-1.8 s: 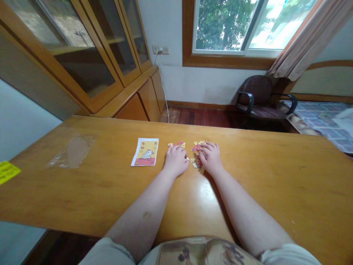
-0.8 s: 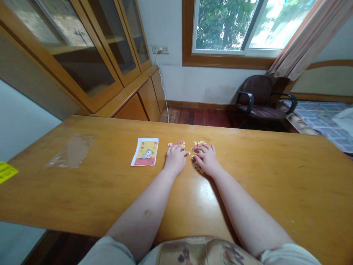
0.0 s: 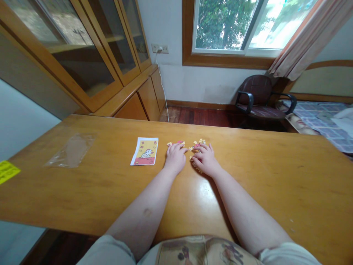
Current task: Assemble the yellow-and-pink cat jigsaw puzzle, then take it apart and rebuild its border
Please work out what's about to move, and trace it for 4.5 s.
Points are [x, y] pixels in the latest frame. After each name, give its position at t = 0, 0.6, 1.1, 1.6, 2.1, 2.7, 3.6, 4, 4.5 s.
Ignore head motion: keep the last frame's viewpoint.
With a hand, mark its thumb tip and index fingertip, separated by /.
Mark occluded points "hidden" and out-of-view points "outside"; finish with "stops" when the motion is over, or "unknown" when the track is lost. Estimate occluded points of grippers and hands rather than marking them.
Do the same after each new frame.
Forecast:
left hand: [183, 155]/[189, 151] [186, 157]/[193, 155] [187, 159]/[195, 155] [186, 158]/[194, 154] [186, 158]/[194, 154] [187, 158]/[194, 155] [192, 157]/[192, 157] [189, 154]/[188, 156] [185, 154]/[189, 154]
right hand: [193, 158]/[192, 160] [211, 145]/[205, 149] [207, 147]/[204, 151] [205, 150]/[204, 151] [197, 154]/[198, 154] [195, 156]/[197, 155] [197, 154]/[196, 152] [197, 154]/[197, 155] [208, 149]/[208, 151]

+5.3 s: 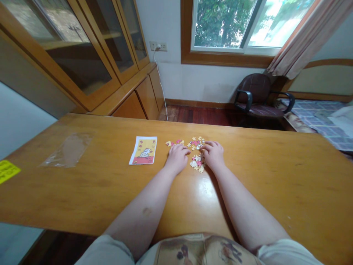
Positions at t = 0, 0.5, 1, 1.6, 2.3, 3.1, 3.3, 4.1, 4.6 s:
right hand: [205, 150]/[200, 150] [204, 157]/[199, 154] [212, 147]/[210, 147] [200, 155]/[194, 155] [199, 156]/[192, 155] [199, 151]/[194, 155] [201, 150]/[197, 155] [199, 149]/[198, 153] [197, 153]/[193, 155]

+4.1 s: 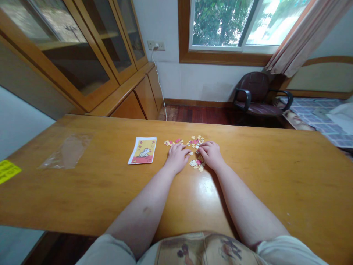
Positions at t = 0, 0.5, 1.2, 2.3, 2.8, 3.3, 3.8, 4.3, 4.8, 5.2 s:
left hand: [189, 155]/[191, 153] [186, 152]/[188, 152] [193, 163]/[195, 162] [194, 166]/[196, 162] [191, 159]/[191, 159] [186, 155]/[186, 154] [185, 153]/[185, 152] [191, 159]/[195, 160] [190, 157]/[193, 156] [194, 158]/[195, 157]
right hand: [199, 148]/[197, 152] [196, 152]/[193, 155] [202, 145]/[198, 147] [199, 148]/[197, 149] [198, 148]/[197, 149] [198, 147]/[197, 149] [199, 148]/[197, 152] [196, 160]/[195, 159] [195, 162]/[196, 159] [193, 157]/[196, 156]

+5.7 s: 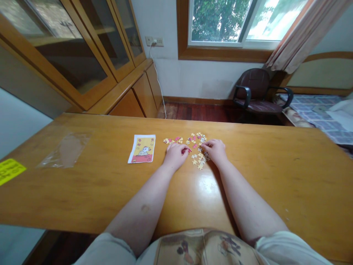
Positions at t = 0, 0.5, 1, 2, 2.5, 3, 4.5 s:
left hand: [187, 150]/[189, 151] [180, 149]/[182, 149] [186, 153]/[192, 151] [188, 156]/[194, 156] [187, 155]/[192, 156] [192, 160]/[200, 160] [198, 163]/[201, 161]
right hand: [202, 144]/[202, 146] [194, 155]/[194, 153] [205, 144]/[203, 145] [195, 150]/[194, 154] [202, 143]/[201, 153] [208, 140]/[204, 146] [209, 148]/[206, 149]

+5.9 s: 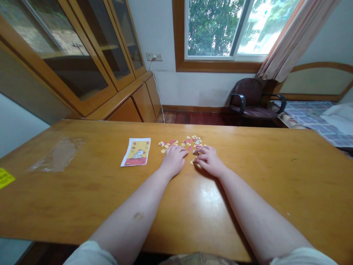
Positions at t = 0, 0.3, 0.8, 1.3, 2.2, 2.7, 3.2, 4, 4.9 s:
left hand: [183, 157]/[189, 154] [188, 161]/[195, 158] [189, 164]/[196, 160] [189, 163]/[194, 156] [192, 166]/[193, 163] [185, 156]/[185, 155] [190, 161]/[194, 157] [185, 159]/[187, 164] [188, 161]/[191, 160]
right hand: [196, 161]/[193, 164] [204, 149]/[199, 151] [202, 150]/[199, 157] [203, 148]/[201, 155] [203, 149]/[202, 158] [199, 153]/[199, 160] [195, 162]/[198, 160] [197, 164]/[195, 162] [203, 160]/[202, 159]

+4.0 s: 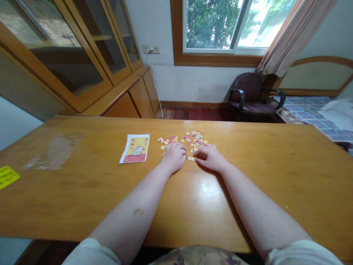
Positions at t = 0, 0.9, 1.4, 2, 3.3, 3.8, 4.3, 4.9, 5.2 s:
left hand: [185, 155]/[187, 160] [188, 157]/[191, 156] [191, 160]/[191, 162] [182, 149]/[179, 140] [183, 151]/[185, 151] [178, 147]/[179, 143] [179, 147]/[182, 143] [185, 152]/[188, 152] [188, 155]/[188, 156]
right hand: [197, 160]/[195, 158] [203, 156]/[202, 155] [196, 158]/[196, 159] [194, 159]/[192, 158] [201, 151]/[206, 140] [196, 153]/[208, 133] [215, 150]/[212, 150] [202, 151]/[211, 137] [196, 153]/[206, 136]

